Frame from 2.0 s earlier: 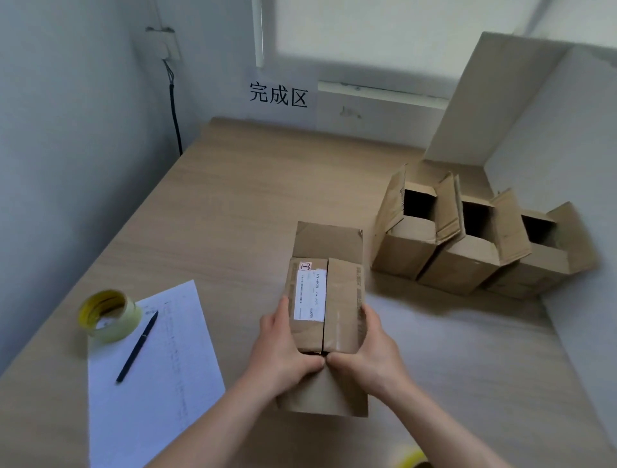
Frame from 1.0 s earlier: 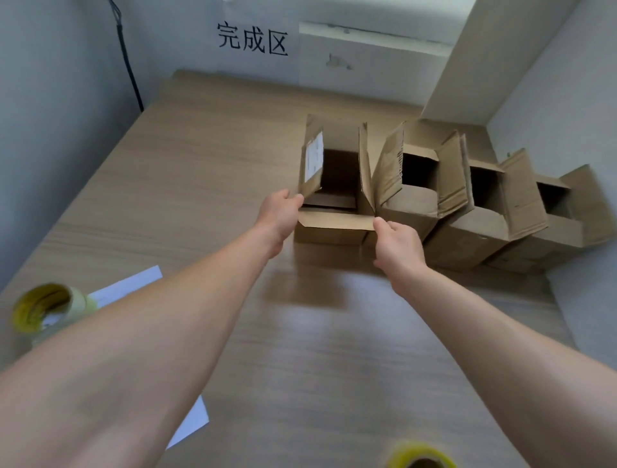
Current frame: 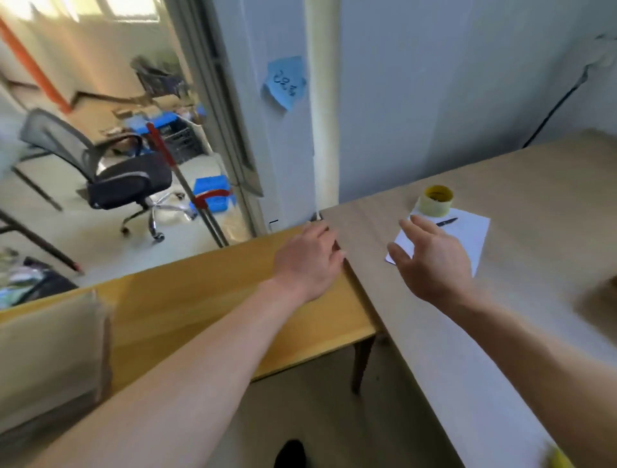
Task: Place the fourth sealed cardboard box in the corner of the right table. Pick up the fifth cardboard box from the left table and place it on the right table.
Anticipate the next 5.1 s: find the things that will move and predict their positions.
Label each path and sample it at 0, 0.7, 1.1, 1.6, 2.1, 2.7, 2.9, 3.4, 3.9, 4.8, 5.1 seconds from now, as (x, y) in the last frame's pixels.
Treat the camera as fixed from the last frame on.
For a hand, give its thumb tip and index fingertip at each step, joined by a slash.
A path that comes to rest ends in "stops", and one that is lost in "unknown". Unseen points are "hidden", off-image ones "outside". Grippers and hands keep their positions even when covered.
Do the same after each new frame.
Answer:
cardboard box with shipping label on side: (48, 352) (48, 352) (48, 352) (48, 352) outside outside (1, 357) (6, 351) (12, 361) (394, 281) (508, 321)
left hand: (340, 249)/(332, 234) (19, 342)/(21, 322) outside outside outside outside outside outside outside (343, 237)/(343, 226) (485, 269)/(496, 259)
right hand: (392, 243)/(403, 224) (54, 322)/(69, 283) outside/(5, 326) (49, 417)/(55, 358) outside outside outside outside outside (467, 277)/(481, 252) (614, 342)/outside

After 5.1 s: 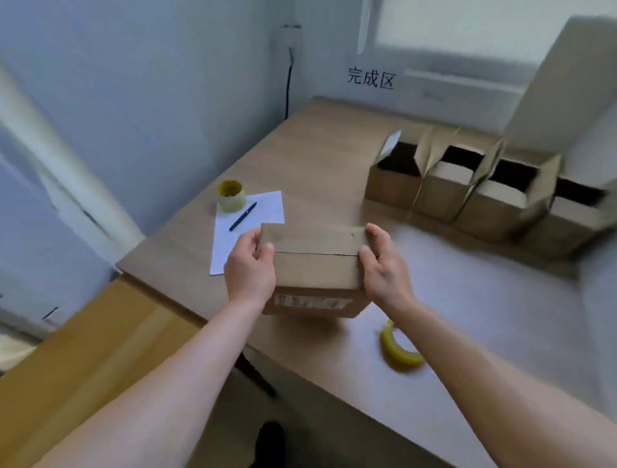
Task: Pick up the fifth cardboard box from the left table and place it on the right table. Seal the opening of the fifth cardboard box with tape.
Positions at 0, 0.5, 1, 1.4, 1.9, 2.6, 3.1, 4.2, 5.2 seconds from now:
cardboard box with shipping label on side: (314, 270) (342, 252) (355, 246) (365, 255) (367, 261) (363, 263) (362, 257) (357, 253) (357, 252)
yellow tape roll: (403, 344) (403, 344) (403, 344) (403, 344) (415, 338) (393, 221) (388, 219) (365, 214) (370, 217)
left hand: (269, 244)/(272, 232) (303, 218)/(304, 211) (326, 227)/(323, 215) (338, 231)/(335, 223) (357, 239)/(354, 227) (358, 242)/(348, 218) (358, 236)/(350, 227) (319, 211)/(319, 222) (323, 215)/(323, 225)
right hand: (363, 249)/(367, 227) (384, 228)/(380, 217) (395, 236)/(406, 225) (409, 242)/(417, 232) (407, 376)/(418, 366) (397, 214)/(400, 235) (395, 212)/(394, 238) (377, 230)/(379, 216) (384, 229)/(392, 225)

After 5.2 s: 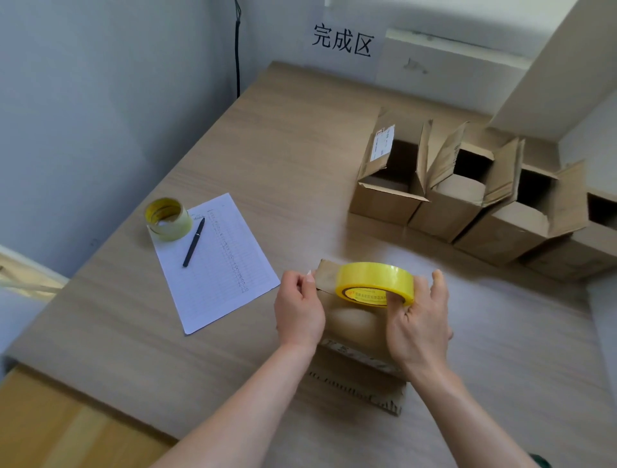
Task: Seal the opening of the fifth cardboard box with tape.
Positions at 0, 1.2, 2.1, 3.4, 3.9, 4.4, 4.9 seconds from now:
cardboard box with shipping label on side: (357, 328) (346, 330) (345, 328) (390, 341) (378, 304) (389, 306) (404, 314)
yellow tape roll: (375, 284) (366, 297) (365, 294) (473, 394) (473, 394) (473, 394) (441, 428)
left hand: (305, 273)/(308, 290) (293, 280)/(294, 294) (305, 261)/(309, 280) (382, 296)/(346, 247) (342, 249)/(323, 232) (379, 237)/(371, 250) (450, 461)/(406, 394)
right hand: (391, 290)/(400, 282) (380, 309)/(389, 288) (371, 305)/(383, 288) (421, 328)/(424, 288) (405, 321)/(421, 318) (402, 332)/(416, 333) (406, 324)/(401, 335)

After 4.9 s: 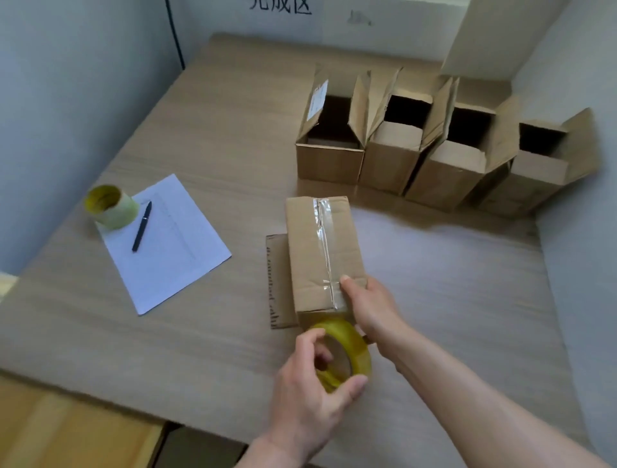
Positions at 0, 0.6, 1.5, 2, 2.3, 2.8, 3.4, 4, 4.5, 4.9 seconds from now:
cardboard box with shipping label on side: (323, 261) (329, 271) (327, 258) (327, 258) (327, 258) (327, 258) (324, 240) (324, 241) (331, 235) (331, 235)
yellow tape roll: (339, 355) (344, 387) (336, 377) (337, 399) (344, 398) (390, 385) (417, 364) (362, 341) (366, 332) (359, 355)
green utility knife: (436, 374) (436, 374) (382, 351) (373, 341) (418, 347) (431, 402) stops
left hand: (369, 388)/(332, 336) (337, 336)/(344, 348) (336, 325)/(337, 329) (333, 326)/(331, 362) (344, 356)/(351, 358) (385, 352)/(402, 345) (340, 295)/(338, 256) (303, 290)/(334, 255) (367, 290)/(373, 284) (351, 310)/(353, 317)
right hand: (342, 274)/(341, 287) (348, 272)/(344, 280) (399, 361)/(385, 335) (387, 348)/(376, 329) (429, 366)/(424, 341) (387, 359)/(380, 344) (417, 327)/(419, 332) (361, 308)/(355, 305) (352, 297)/(348, 295) (350, 320)/(345, 323)

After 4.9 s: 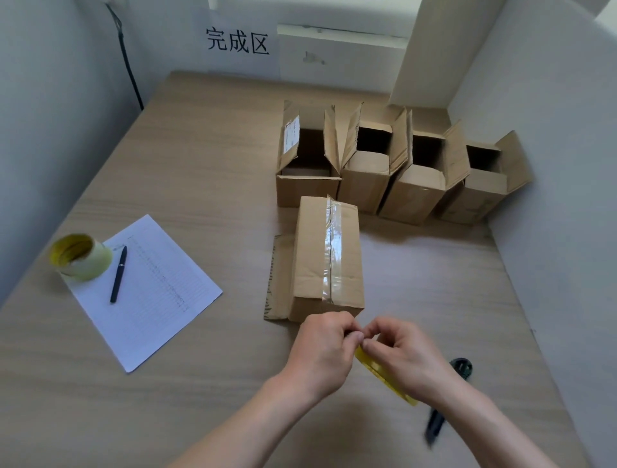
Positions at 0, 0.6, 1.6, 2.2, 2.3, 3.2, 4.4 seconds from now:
yellow tape roll: (385, 372) (388, 323) (378, 295) (378, 297) (378, 298) (383, 276) (396, 244)
left hand: (361, 330)/(363, 337) (302, 304)/(302, 312) (284, 289)/(283, 294) (323, 304)/(328, 271) (320, 302)/(325, 267) (344, 283)/(342, 254) (378, 278)/(387, 248)
right hand: (360, 340)/(358, 343) (369, 324)/(368, 288) (342, 310)/(347, 284) (342, 313)/(351, 284) (343, 313)/(351, 284) (363, 303)/(361, 269) (383, 262)/(385, 253)

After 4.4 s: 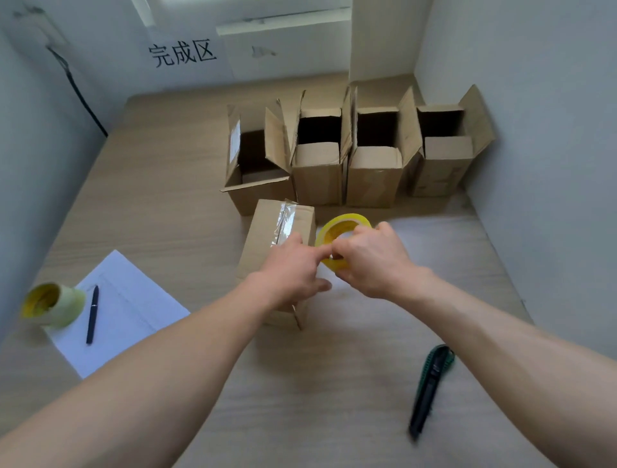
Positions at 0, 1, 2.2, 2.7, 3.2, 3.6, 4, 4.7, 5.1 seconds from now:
cardboard box with shipping label on side: (276, 256) (274, 260) (274, 260) (266, 260) (257, 265) (270, 274) (269, 288) (257, 282) (245, 286)
yellow tape roll: (345, 240) (346, 251) (331, 263) (344, 238) (326, 205) (315, 198) (335, 242) (316, 260) (319, 292)
green utility knife: (431, 389) (351, 326) (385, 352) stops
left hand: (333, 278)/(339, 245) (335, 273)/(331, 255) (336, 278)/(332, 258) (305, 303)/(306, 258) (316, 285)/(293, 249) (272, 335)/(264, 269) (223, 282)/(259, 259) (301, 314)/(271, 267) (289, 326)/(261, 256)
right hand: (331, 262)/(334, 252) (345, 335)/(346, 323) (327, 277)/(317, 244) (320, 263)/(320, 259) (324, 214)/(321, 217) (314, 205)/(312, 209) (333, 252)/(330, 255) (312, 268)/(311, 272) (306, 300)/(317, 305)

